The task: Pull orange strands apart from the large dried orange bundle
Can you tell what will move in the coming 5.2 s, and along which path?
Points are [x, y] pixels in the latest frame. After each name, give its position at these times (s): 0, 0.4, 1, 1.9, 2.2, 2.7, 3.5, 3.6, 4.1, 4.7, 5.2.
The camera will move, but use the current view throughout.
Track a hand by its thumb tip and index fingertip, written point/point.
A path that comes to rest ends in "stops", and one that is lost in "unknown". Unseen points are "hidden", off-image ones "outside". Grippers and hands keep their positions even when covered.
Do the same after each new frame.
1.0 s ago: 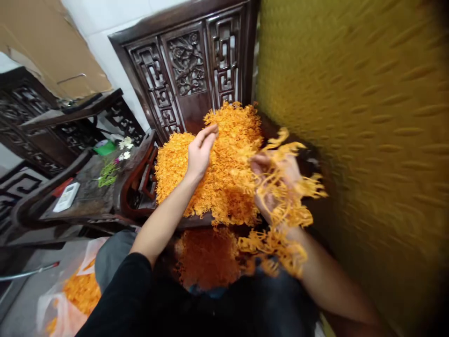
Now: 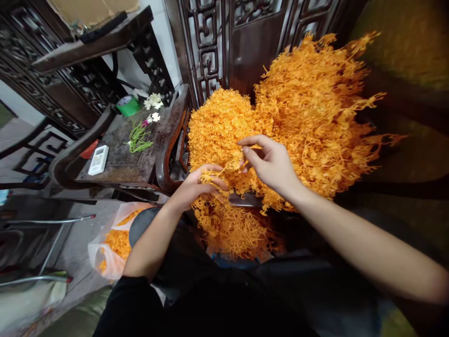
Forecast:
branching orange strand with florets: [220, 180] [216, 175] [218, 178] [219, 185] [222, 206] [220, 219] [215, 210] [213, 214] [223, 198] [226, 188] [228, 198]
left hand: [220, 187]/[222, 169] [218, 172]/[221, 175] [222, 176]/[230, 187] [215, 178]/[219, 195] [225, 189]/[223, 205] [230, 191]/[224, 205] [227, 183]/[220, 198] [229, 184]/[218, 199] [225, 197]/[233, 166] [233, 171]/[225, 174] [237, 179]/[222, 181]
right hand: [241, 148]/[237, 145] [229, 146]/[228, 142] [230, 159]/[228, 141] [235, 159]/[234, 169] [264, 130]/[262, 142] [270, 129]/[259, 146] [228, 174]/[235, 183] [256, 137]/[258, 152] [220, 184]/[214, 172] [239, 155]/[241, 163] [235, 161]/[236, 167]

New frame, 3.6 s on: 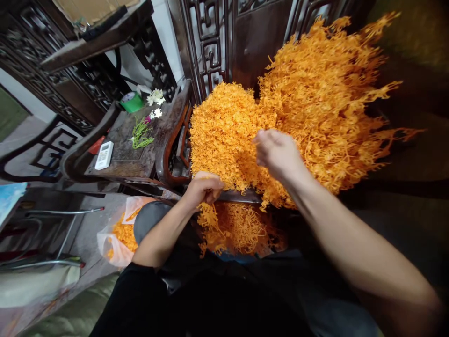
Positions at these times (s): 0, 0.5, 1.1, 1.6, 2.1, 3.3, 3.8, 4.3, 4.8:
branching orange strand with florets: [209, 210] [219, 194] [222, 185] [225, 194] [224, 202] [214, 186] [219, 181] [220, 180] [200, 185]
left hand: [226, 180]/[215, 195] [221, 193]/[231, 163] [229, 168]/[222, 171] [233, 176]/[219, 178] [232, 170]/[217, 172] [228, 179]/[222, 168] [214, 168]/[213, 165] [223, 173]/[217, 168] [204, 168]/[194, 170]
right hand: [253, 134]/[256, 149] [218, 180]/[212, 168] [235, 153]/[239, 160] [233, 158]/[234, 165] unknown

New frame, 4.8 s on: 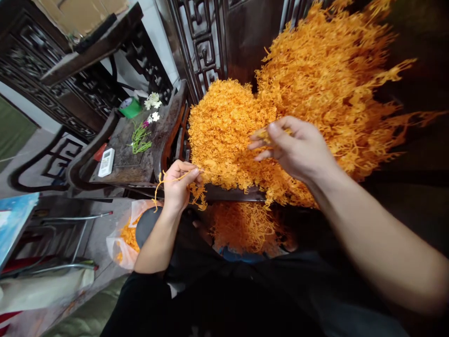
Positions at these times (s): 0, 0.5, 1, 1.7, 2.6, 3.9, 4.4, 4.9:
branching orange strand with florets: [196, 187] [206, 189] [217, 205] [210, 179] [209, 178] [220, 215] hidden hidden
long orange strand with florets: hidden hidden hidden hidden hidden [258, 150] [252, 184] [216, 174]
left hand: [199, 169]/[190, 171] [209, 174]/[199, 175] [208, 194]/[199, 192] [200, 163]/[196, 157] [204, 156]/[194, 160] [234, 219]/[224, 213] [223, 190]/[222, 178] [221, 169]/[214, 167]
right hand: [268, 124]/[275, 132] [260, 128]/[261, 142] [223, 167]/[219, 162] [230, 172]/[223, 149] [239, 159]/[239, 158] [256, 124]/[245, 139] [230, 153]/[235, 163] unknown

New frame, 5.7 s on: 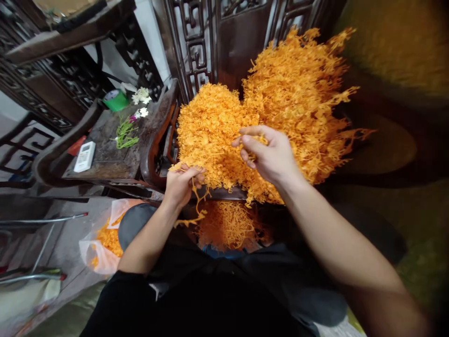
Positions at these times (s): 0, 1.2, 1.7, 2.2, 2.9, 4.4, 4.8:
long orange strand with florets: [198, 185] [201, 189] [199, 183] [202, 184] [209, 182] [207, 187] [210, 184]
left hand: [203, 167]/[193, 173] [210, 179]/[202, 183] [207, 175]/[196, 178] [209, 178]/[199, 185] [212, 182]/[203, 189] [207, 188]/[198, 188] [214, 194]/[200, 193]
right hand: [247, 131]/[244, 132] [234, 135]/[227, 140] [212, 179]/[211, 183] [223, 155]/[225, 152] [224, 155]/[228, 156] [232, 145]/[227, 146] [224, 141]/[234, 152]

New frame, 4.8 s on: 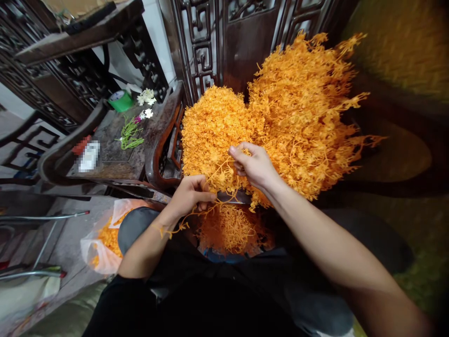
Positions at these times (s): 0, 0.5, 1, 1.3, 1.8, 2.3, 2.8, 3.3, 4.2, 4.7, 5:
long orange strand with florets: [213, 187] [215, 196] [214, 201] [210, 201] [212, 188] [212, 191] [214, 190] [215, 193] [184, 184] [179, 181] [183, 162]
left hand: [218, 197]/[203, 196] [222, 209]/[212, 206] [224, 216]/[214, 212] [217, 200]/[206, 198] [216, 189]/[207, 188] [213, 193]/[207, 191] [212, 191]/[207, 189] [213, 197]/[210, 194] [198, 179]/[188, 178] [193, 156]/[183, 158] [194, 147]/[184, 152]
right hand: [229, 145]/[238, 155] [223, 161]/[228, 164] [211, 179]/[213, 177] [248, 129]/[250, 134] [222, 160]/[220, 178] [214, 175]/[217, 187] [217, 198]/[211, 186] [223, 208]/[214, 191] [234, 128]/[239, 126] unknown

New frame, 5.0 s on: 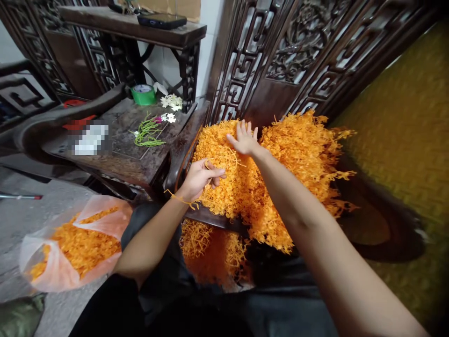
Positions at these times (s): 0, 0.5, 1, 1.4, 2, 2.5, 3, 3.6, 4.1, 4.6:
long orange strand with florets: [209, 180] [226, 176] [240, 187] [213, 197] [219, 206] [208, 196] [208, 205] [215, 205] [215, 203] [209, 244]
left hand: [227, 170]/[212, 170] [238, 176]/[224, 174] [248, 191]/[238, 189] [233, 184]/[226, 185] [235, 189]/[226, 188] [222, 180]/[216, 183] [217, 188]/[213, 191] [220, 192]/[216, 199] [219, 188]/[212, 193] [207, 243]/[206, 245]
right hand: [227, 134]/[239, 119] [248, 163]/[244, 171] [246, 186]/[249, 189] [275, 179]/[277, 183] [241, 219]/[237, 193] [289, 228]/[266, 221] [219, 132]/[231, 120] [216, 136]/[227, 131] unknown

